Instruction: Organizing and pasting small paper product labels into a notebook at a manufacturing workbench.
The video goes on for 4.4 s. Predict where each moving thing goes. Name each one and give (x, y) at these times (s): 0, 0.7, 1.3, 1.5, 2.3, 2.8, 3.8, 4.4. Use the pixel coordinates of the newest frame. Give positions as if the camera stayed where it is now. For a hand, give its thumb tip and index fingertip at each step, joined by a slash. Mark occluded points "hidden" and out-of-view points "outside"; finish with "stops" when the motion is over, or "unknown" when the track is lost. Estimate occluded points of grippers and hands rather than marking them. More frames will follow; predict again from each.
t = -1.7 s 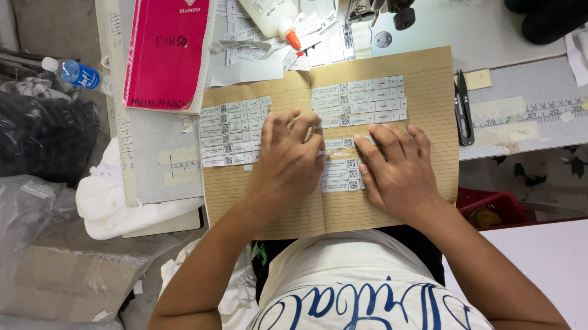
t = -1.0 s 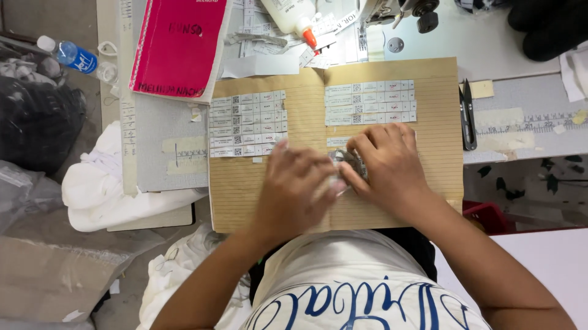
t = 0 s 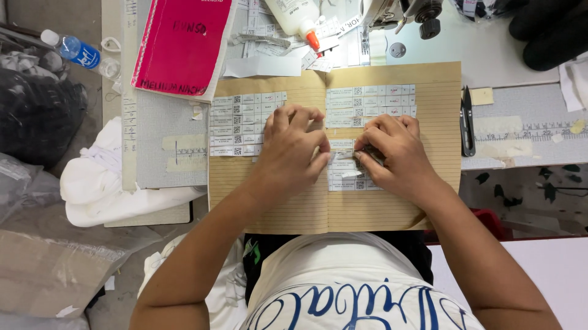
crumpled peeled label strip: (347, 157) (348, 158) (348, 157) (348, 157) (348, 157) (348, 158) (350, 167) (336, 162)
left hand: (327, 157)/(321, 154) (323, 162)/(334, 153) (331, 155)/(334, 147) (334, 154)/(334, 147) (332, 150)/(330, 147) (330, 156)/(330, 151) (330, 173)/(330, 168) (305, 166)/(303, 163)
right hand: (358, 157)/(361, 149) (360, 158)/(360, 150) (361, 157)/(361, 150) (362, 157)/(361, 150) (362, 157)/(362, 151) (364, 158)/(364, 154) (365, 170)/(361, 161) (365, 174)/(356, 173)

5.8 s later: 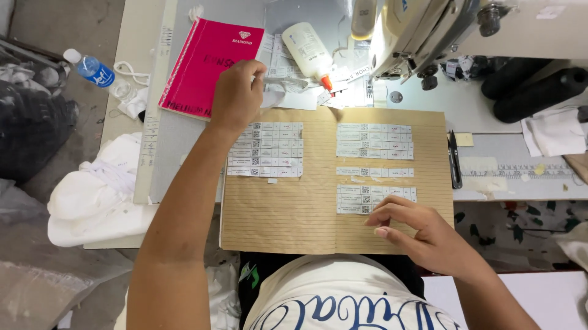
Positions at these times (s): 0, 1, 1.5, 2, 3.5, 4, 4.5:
crumpled peeled label strip: (261, 86) (278, 108) stops
white QR code label strip: (376, 191) (376, 191) (376, 191) (376, 191) (376, 191) (376, 191) (388, 192)
left hand: (259, 74)/(263, 70) (169, 100)/(147, 87) (181, 104)/(156, 90) (187, 104)/(150, 86) (182, 95)/(173, 93) (350, 168)/(348, 159) (409, 198)/(410, 188)

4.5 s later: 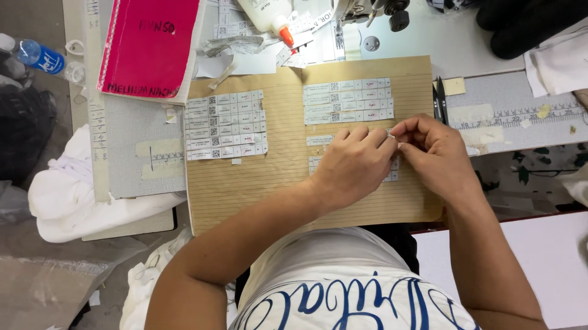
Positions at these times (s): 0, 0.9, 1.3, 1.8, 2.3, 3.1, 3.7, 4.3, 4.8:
white QR code label strip: (367, 157) (387, 154) (387, 155) (383, 156) (384, 156) (364, 156) (348, 154) (337, 157) (331, 157)
left hand: (388, 160)/(389, 148) (382, 147)/(377, 147) (384, 147)/(374, 148) (379, 143)/(373, 142) (383, 149)/(379, 144) (359, 152)/(351, 148) (336, 152)/(330, 148) (319, 155)/(311, 153) (313, 155)/(305, 149)
right hand: (399, 143)/(396, 134) (408, 168)/(399, 153) (403, 175)/(395, 161) (402, 175)/(393, 160) (406, 176)/(395, 161) (397, 174)/(385, 157) stops

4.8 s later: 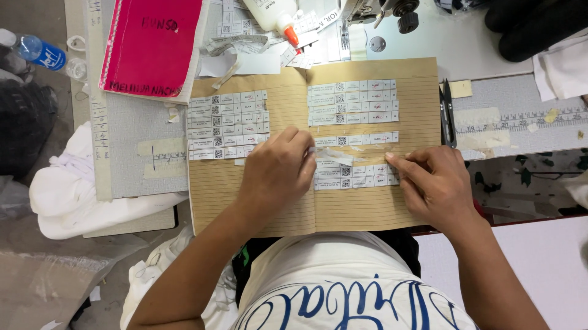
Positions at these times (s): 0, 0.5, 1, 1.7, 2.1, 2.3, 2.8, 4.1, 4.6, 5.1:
white QR code label strip: (334, 158) (351, 164) (349, 164) (346, 163) (346, 163) (346, 162) (344, 162) (353, 164) hidden hidden
left hand: (316, 156)/(308, 149) (348, 168)/(342, 147) (340, 167)/(337, 159) (338, 163)/(332, 155) (339, 163)/(333, 155) (339, 162)/(333, 155) (338, 163)/(332, 155) (343, 164)/(344, 151) (343, 160)/(339, 151) (351, 160)/(353, 148)
right hand: (404, 174)/(390, 159) (400, 174)/(388, 160) (409, 170)/(401, 158) (361, 169)/(358, 162) (358, 167)/(359, 159) (355, 159)/(360, 159) (353, 161)/(357, 158) (359, 161)/(360, 157) (380, 157)/(382, 157) (398, 82)/(404, 76)

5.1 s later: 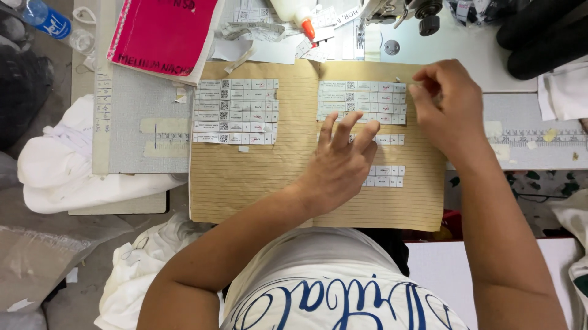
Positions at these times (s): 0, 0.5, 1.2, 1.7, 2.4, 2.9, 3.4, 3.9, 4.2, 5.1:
white QR code label strip: hidden hidden hidden (363, 163) (353, 166) (353, 169) (353, 168) (358, 169) (357, 168) (353, 164)
left hand: (362, 160)/(364, 148) (360, 157)/(360, 150) (359, 165)/(366, 151) (362, 164)/(365, 162) (348, 163)/(341, 160) (351, 169)/(344, 160) (349, 158)/(345, 152) (356, 168)/(350, 151) stops
right hand: (413, 89)/(419, 84) (419, 77)/(422, 83) (382, 162)/(386, 164) (391, 167)/(391, 168) (412, 161)/(410, 164) (383, 163)/(389, 172) stops

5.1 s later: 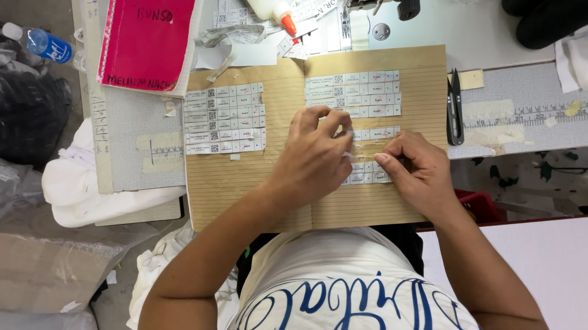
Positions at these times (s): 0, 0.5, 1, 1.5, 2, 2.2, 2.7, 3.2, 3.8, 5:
white QR code label strip: (348, 155) (347, 158) (359, 165) (361, 163) (349, 158) stops
left hand: (348, 159)/(343, 145) (346, 163)/(341, 156) (315, 161)/(319, 144) (331, 170)/(343, 152) (309, 163)/(316, 147) (310, 166)/(313, 152) (317, 159)/(312, 149) (318, 162)/(312, 151) (314, 160)/(309, 155) (320, 160)/(318, 157)
right hand: (377, 156)/(387, 163) (379, 156)/(388, 162) (369, 184)/(358, 171) (378, 178)/(372, 164) (358, 165)/(354, 154) stops

